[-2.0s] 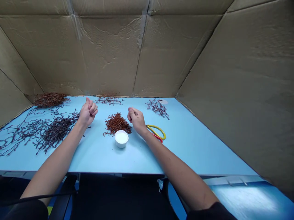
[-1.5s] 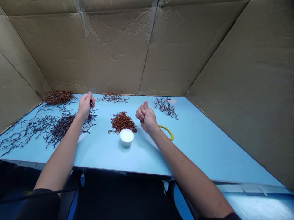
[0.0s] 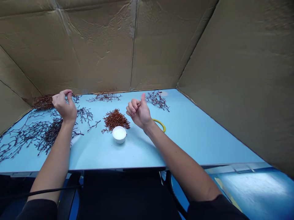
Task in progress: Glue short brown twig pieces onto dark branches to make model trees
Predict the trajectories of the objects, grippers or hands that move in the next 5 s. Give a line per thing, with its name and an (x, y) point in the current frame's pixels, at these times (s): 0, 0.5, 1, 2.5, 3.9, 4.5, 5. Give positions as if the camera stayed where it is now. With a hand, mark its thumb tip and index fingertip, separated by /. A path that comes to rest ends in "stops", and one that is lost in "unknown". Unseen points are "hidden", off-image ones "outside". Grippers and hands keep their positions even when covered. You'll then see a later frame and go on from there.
dark forked branch: (94, 126) (94, 126) (94, 126) (120, 126) (118, 126) (116, 127) (114, 128)
left hand: (70, 92)/(72, 92) (70, 91)/(70, 96) (90, 98)/(91, 99) (111, 128)/(111, 130) (101, 123)/(101, 127) (100, 124)/(101, 128) (102, 129)/(103, 132)
right hand: (141, 90)/(137, 108) (129, 98)/(126, 99) (124, 102)/(122, 98) (126, 122)/(128, 125) (119, 127)/(119, 129) (118, 127)/(118, 130) (123, 128)/(123, 131)

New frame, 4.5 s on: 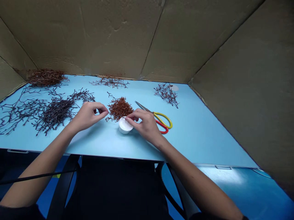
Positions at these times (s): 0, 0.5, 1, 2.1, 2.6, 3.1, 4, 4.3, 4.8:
dark forked branch: (127, 118) (127, 119) (130, 118) (130, 117) (127, 119) (134, 107) (129, 115) stops
left hand: (108, 112)/(108, 116) (110, 118)/(110, 121) (114, 112)/(115, 114) (117, 109)/(117, 112) (113, 114)/(113, 117) (119, 98)/(119, 103) (112, 106)/(113, 106) stops
right hand: (126, 118)/(126, 120) (133, 120)/(132, 123) (134, 119)/(133, 119) (136, 116)/(135, 117) (132, 119)/(131, 120) (139, 108)/(139, 110) (134, 115)/(134, 117) stops

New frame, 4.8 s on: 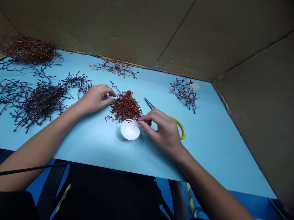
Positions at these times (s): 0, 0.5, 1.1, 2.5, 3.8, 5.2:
dark forked branch: (133, 120) (131, 121) (156, 97) (157, 84) (149, 92) (142, 99)
short brown twig piece: hidden hidden hidden (129, 89) (134, 96) (133, 102)
left hand: (114, 99)/(115, 99) (112, 99)/(113, 98) (110, 103)/(110, 102) (135, 89)/(127, 96) (139, 97)/(130, 105) (138, 102)/(129, 111)
right hand: (140, 120)/(138, 123) (138, 121)/(137, 124) (162, 106)/(158, 108) (158, 98)/(161, 99) (148, 104)/(149, 106) (149, 106)/(148, 107)

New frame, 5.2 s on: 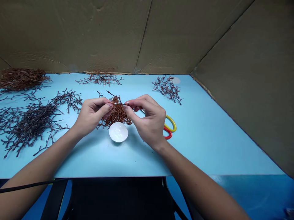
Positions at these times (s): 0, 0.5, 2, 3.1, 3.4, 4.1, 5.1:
short brown twig piece: (113, 105) (114, 106) (115, 106) (117, 109) (117, 109) (117, 109) (112, 103)
left hand: (116, 104)/(111, 113) (115, 106)/(113, 113) (117, 103)/(115, 110) (116, 106)/(116, 113) (117, 106)/(117, 113) (119, 106)/(115, 114) (112, 103)/(116, 98)
right hand: (127, 105)/(125, 106) (126, 106)/(124, 106) (124, 104)/(119, 113) (121, 108)/(118, 114) (121, 108)/(118, 114) (121, 109)/(118, 114) (124, 107)/(123, 109)

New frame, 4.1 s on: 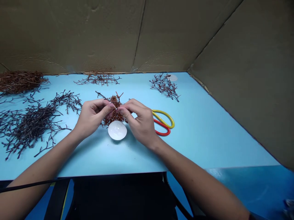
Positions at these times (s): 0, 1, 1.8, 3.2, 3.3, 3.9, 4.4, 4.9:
dark forked branch: (113, 102) (115, 100) (115, 100) (114, 106) (114, 105) (116, 107) (118, 108) (118, 109)
short brown twig piece: (115, 108) (110, 102) (110, 102) (109, 106) (109, 105) (112, 108) (114, 109) (114, 109)
left hand: (117, 104)/(113, 113) (110, 101)/(113, 97) (111, 101)/(113, 97) (108, 103)/(114, 104) (108, 103)/(114, 104) (112, 104)/(118, 107) (114, 105)/(117, 105) (116, 105)/(117, 107)
right hand: (119, 107)/(116, 112) (122, 105)/(121, 108) (121, 106)/(120, 108) (117, 110)/(119, 114) (117, 111)/(119, 114) (117, 109)/(118, 110) (119, 109)/(120, 114) (119, 111)/(119, 115)

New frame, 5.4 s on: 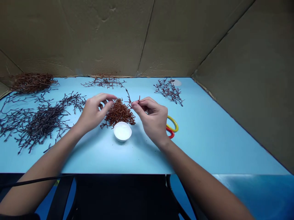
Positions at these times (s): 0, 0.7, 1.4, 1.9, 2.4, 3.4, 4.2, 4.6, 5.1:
dark forked branch: (130, 101) (130, 100) (127, 104) (123, 110) (122, 110) (126, 109) stops
short brown twig piece: hidden hidden (112, 101) (115, 105) (115, 107) (120, 108) stops
left hand: (113, 102)/(117, 100) (112, 107)/(111, 110) (113, 97)/(112, 104) (117, 100)/(118, 107) (118, 102)/(119, 109) (122, 105)/(120, 109) (121, 106)/(120, 110) (122, 105)/(121, 109) (123, 106)/(122, 110)
right hand: (131, 103)/(132, 108) (132, 102)/(133, 109) (130, 105)/(132, 111) (123, 113)/(124, 118) (122, 113)/(123, 117) (125, 110)/(125, 111) (123, 111)/(123, 112) stops

